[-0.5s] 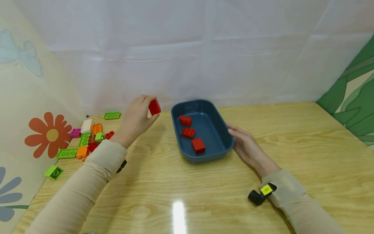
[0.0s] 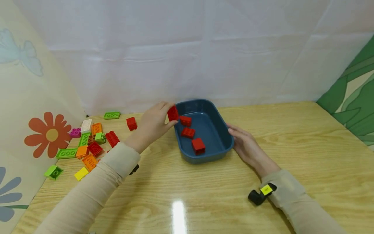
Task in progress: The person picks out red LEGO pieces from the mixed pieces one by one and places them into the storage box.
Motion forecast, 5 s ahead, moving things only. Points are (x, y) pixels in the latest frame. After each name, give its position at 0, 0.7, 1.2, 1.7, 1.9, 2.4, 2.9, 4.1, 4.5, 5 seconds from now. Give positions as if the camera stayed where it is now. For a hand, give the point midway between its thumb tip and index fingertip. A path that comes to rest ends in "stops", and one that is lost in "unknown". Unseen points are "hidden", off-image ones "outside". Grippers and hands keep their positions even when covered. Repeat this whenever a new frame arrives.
small red LEGO brick: (173, 114) (189, 117) (199, 122) (202, 128) (202, 129) stops
left hand: (183, 113) (201, 117) (211, 122) (213, 127) (213, 129) (214, 130) (215, 131) (208, 123) (200, 132) (180, 142)

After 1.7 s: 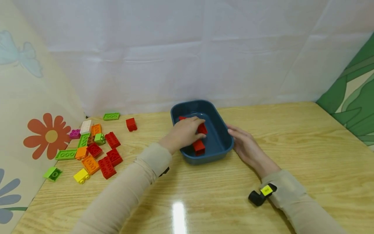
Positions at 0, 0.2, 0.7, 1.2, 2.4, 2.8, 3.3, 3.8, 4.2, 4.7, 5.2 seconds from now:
left hand: (213, 128) (214, 130) (214, 131) (215, 132) (209, 125) (200, 133) (180, 143) (152, 142) (134, 139) (127, 148) (130, 156)

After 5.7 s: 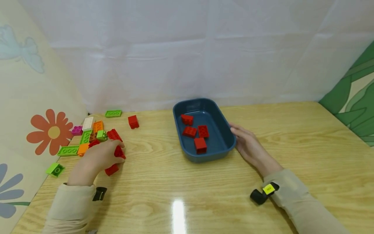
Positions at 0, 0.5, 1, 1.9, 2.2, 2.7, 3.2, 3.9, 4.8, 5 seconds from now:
small red LEGO brick: (119, 153) (135, 150) (151, 145) (181, 137) (188, 136) (197, 132) (207, 134) (216, 140) (213, 144) (213, 146)
left hand: (133, 156) (147, 151) (162, 146) (192, 136) (200, 135) (210, 132) (220, 135) (228, 140) (227, 146) (227, 147)

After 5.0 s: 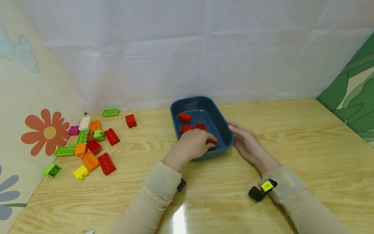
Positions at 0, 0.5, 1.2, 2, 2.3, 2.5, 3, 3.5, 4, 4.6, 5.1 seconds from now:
left hand: (225, 145) (225, 143) (221, 135) (209, 128) (202, 123) (193, 120) (172, 113) (154, 112) (135, 117) (129, 124) (128, 129)

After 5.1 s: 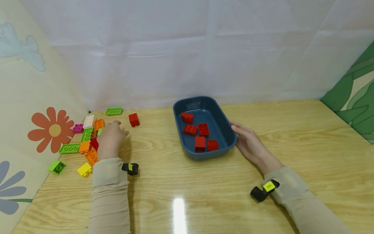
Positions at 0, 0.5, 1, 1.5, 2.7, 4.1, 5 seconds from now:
long red LEGO brick: hidden hidden hidden hidden (119, 131) (121, 113) (143, 106)
left hand: (131, 127) (129, 129) (129, 128) (128, 128) (125, 131) (128, 113) (150, 106)

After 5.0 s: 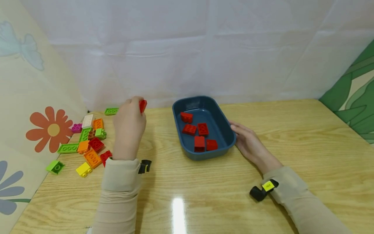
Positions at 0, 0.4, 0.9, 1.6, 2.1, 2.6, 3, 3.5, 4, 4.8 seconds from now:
long red LEGO brick: (143, 106) (165, 107) (185, 116) (196, 124) (197, 129) (198, 131) (198, 131) (195, 135) stops
left hand: (149, 106) (170, 108) (193, 116) (204, 124) (205, 130) (206, 131) (205, 131) (205, 129) (199, 123) (183, 117)

